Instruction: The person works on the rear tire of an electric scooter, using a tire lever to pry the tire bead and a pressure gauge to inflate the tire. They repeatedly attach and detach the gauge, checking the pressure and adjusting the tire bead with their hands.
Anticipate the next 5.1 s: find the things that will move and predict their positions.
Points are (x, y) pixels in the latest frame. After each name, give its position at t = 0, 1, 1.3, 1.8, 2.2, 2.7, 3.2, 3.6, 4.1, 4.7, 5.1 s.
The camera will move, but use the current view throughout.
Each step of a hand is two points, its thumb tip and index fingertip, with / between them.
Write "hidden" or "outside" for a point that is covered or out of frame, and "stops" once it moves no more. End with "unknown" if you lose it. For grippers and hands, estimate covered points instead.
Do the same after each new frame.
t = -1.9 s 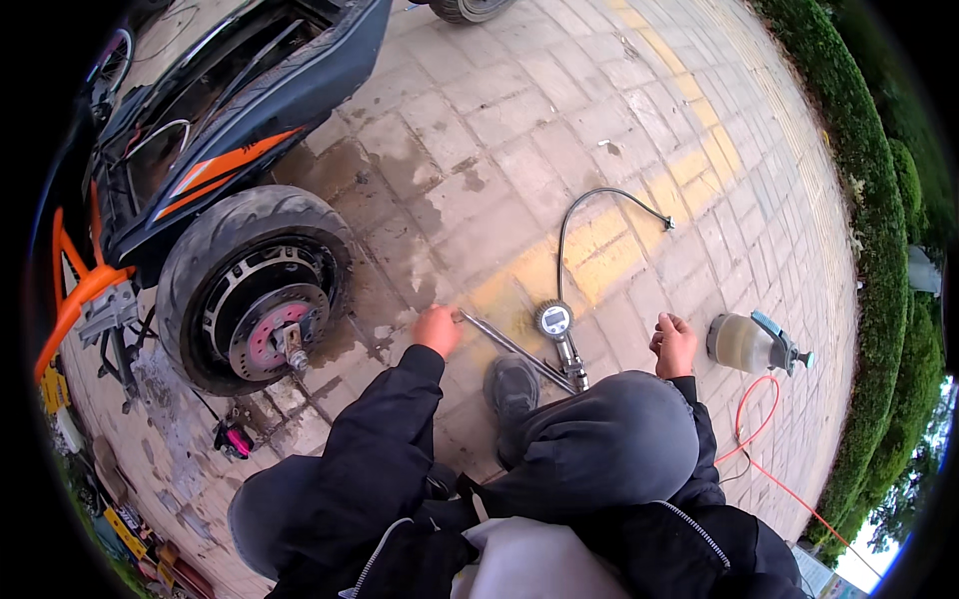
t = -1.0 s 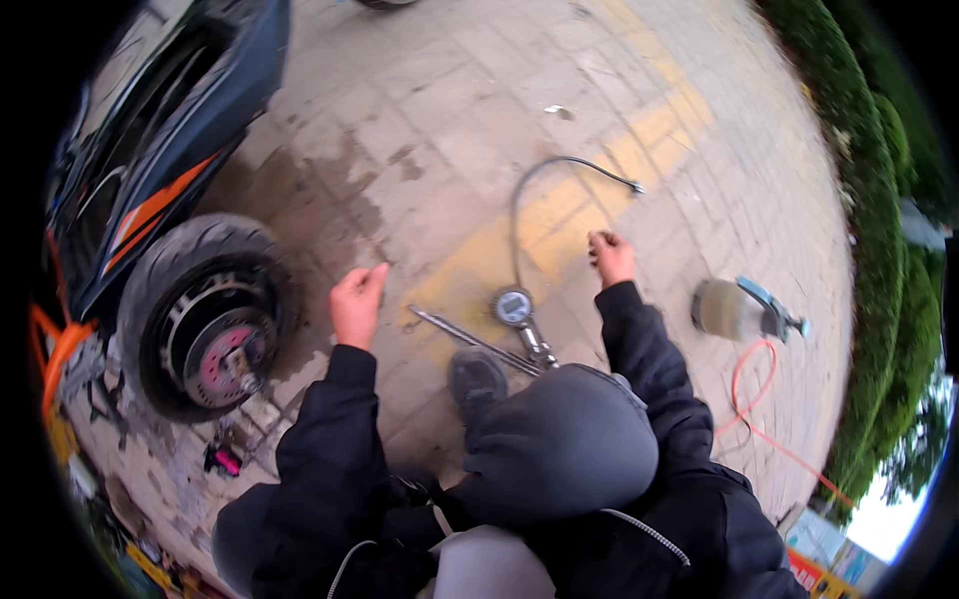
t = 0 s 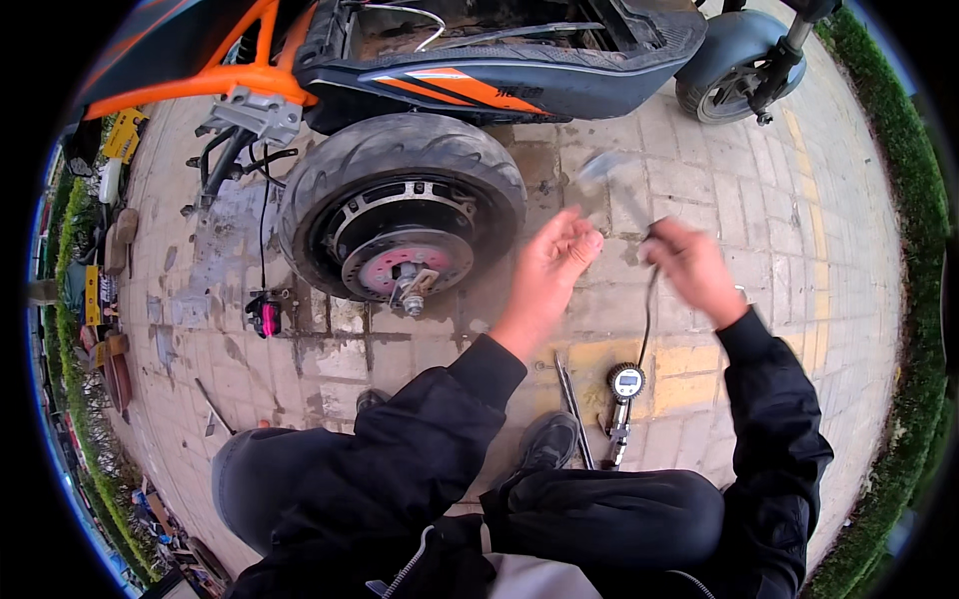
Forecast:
digital tire pressure gauge with black hose: (626, 382) (596, 387) (597, 389) (591, 393) (604, 390) (600, 392) (618, 381) (626, 380) (630, 364) stops
left hand: (590, 235)/(586, 217) (498, 224)/(513, 229) (497, 221)/(511, 221) (480, 230)/(471, 212) (449, 226)/(454, 190) (451, 214)/(457, 190) (496, 162)/(494, 133) (354, 167)/(354, 110) (335, 203)/(310, 136) (455, 345)/(478, 313) (524, 413)/(547, 385)
right hand: (651, 246)/(652, 241) (523, 199)/(518, 211) (525, 188)/(516, 199) (521, 199)/(511, 204) (522, 197)/(487, 211) (507, 211)/(486, 209) (599, 421)/(630, 398) (596, 420)/(630, 400) (606, 400)/(634, 384) (656, 388)/(670, 373) (642, 402)/(644, 380)

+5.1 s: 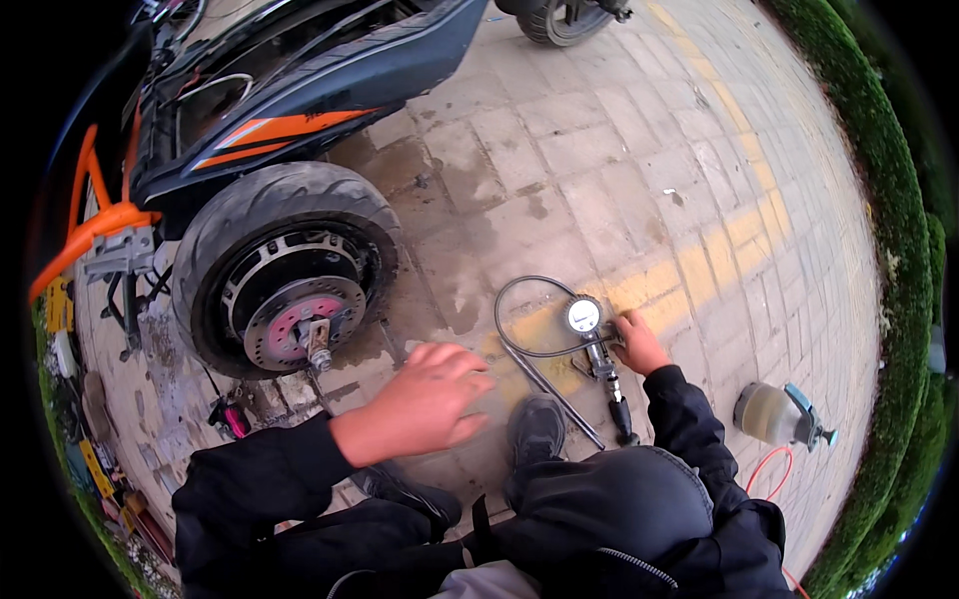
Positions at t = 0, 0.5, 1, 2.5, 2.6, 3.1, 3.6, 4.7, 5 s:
digital tire pressure gauge with black hose: (583, 314) (561, 329) (532, 338) (534, 343) (533, 341) (565, 323) (574, 312) (561, 298) (559, 297)
left hand: (479, 420)/(489, 382) (491, 256)/(486, 235) (373, 248)/(378, 243) (347, 248)/(353, 250) (354, 248)/(355, 251) (363, 243)/(350, 240) (363, 247)/(349, 246) (362, 250)/(346, 248) (364, 249)/(353, 253)
right hand: (620, 347)/(611, 324) (494, 251)/(502, 241) (373, 227)/(382, 245) (351, 227)/(358, 261) (351, 232)/(365, 265) (595, 290)/(614, 278) (580, 359)/(604, 323) (578, 338)/(589, 315) (576, 338)/(588, 314)

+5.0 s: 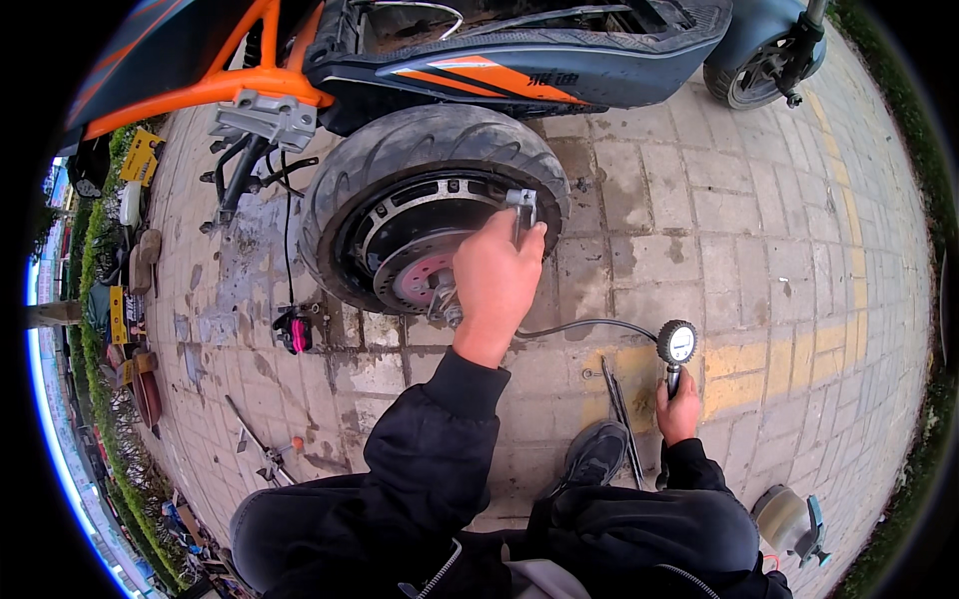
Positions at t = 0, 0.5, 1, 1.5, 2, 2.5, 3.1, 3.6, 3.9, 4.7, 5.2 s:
left hand: (538, 228)/(521, 225) (539, 227)/(521, 225) (534, 226)/(516, 217) (538, 229)/(517, 220) (540, 229)/(521, 223) (538, 228)/(520, 219) (515, 227)/(500, 219) (525, 221)/(505, 209) stops
right hand: (663, 383)/(681, 365) (661, 383)/(679, 365) (661, 384)/(678, 366) (661, 384)/(678, 366) (662, 384)/(678, 366) (662, 384)/(679, 367) (645, 385)/(674, 363) (644, 385)/(680, 361) (644, 383)/(679, 359) (640, 371)/(672, 341) (640, 372)/(678, 342)

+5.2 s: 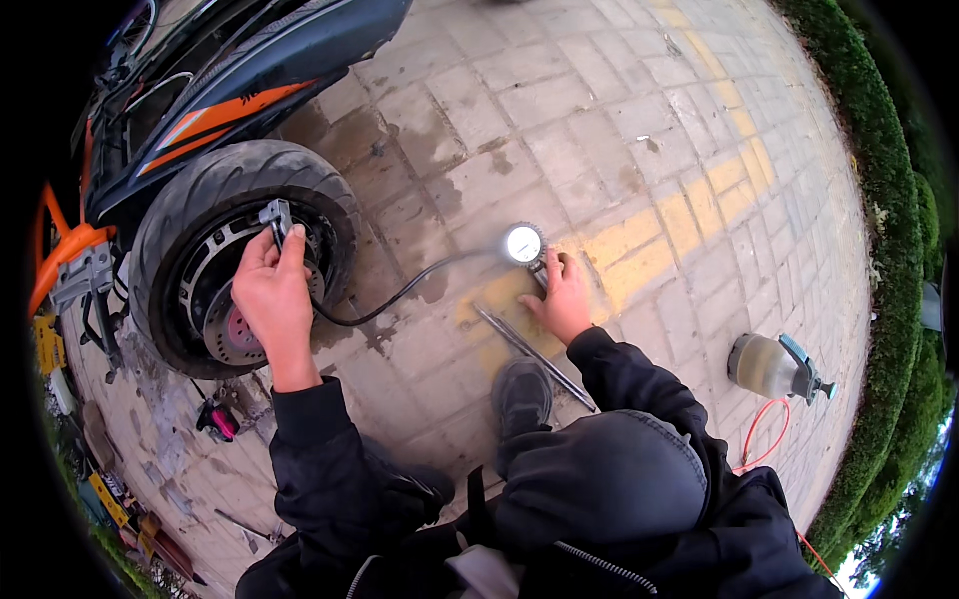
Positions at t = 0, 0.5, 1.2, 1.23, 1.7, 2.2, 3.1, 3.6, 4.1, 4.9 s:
digital tire pressure gauge with black hose: (523, 244) (518, 253) (506, 259) stops
right hand: (522, 297)/(546, 251) (529, 301)/(546, 271) (533, 300)/(543, 274) stops

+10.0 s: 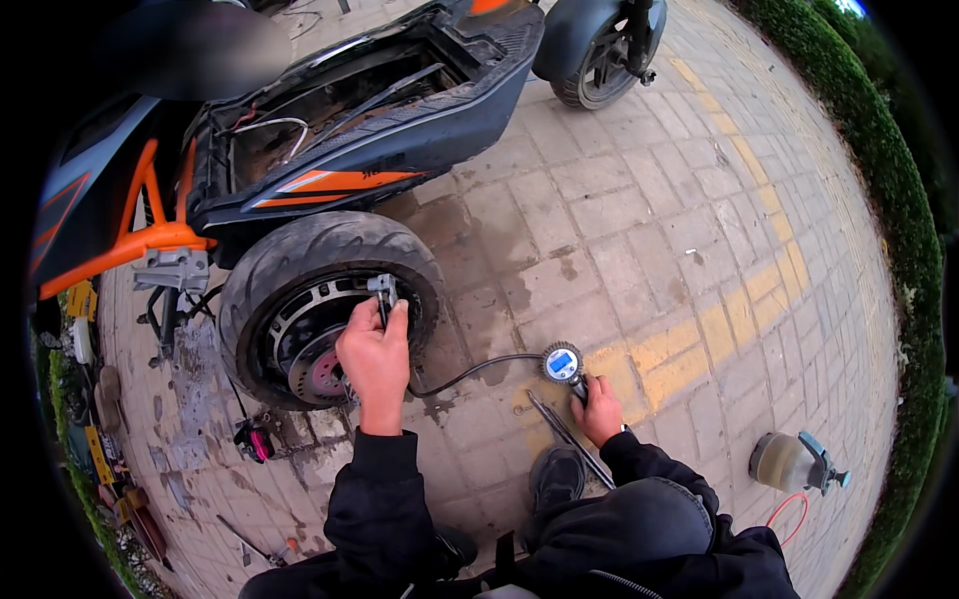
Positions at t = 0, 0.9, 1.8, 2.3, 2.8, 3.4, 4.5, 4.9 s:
digital tire pressure gauge with black hose: (562, 362) (561, 358) (565, 357) (563, 360) (530, 385) (547, 388) (568, 396) (562, 394)
left hand: (400, 305)/(385, 303) (391, 304)/(378, 301) (399, 301)/(385, 299) (423, 317)/(401, 300) (468, 358)/(464, 329) (457, 309)/(448, 299) (278, 307)/(243, 250) (280, 305)/(247, 251)
right hand: (575, 400)/(586, 379) (568, 401)/(587, 372) (572, 399)/(591, 371) (570, 398)/(591, 371) (454, 343)/(452, 314) (468, 268)/(462, 282) (393, 274)/(391, 290) (391, 277)/(392, 292)

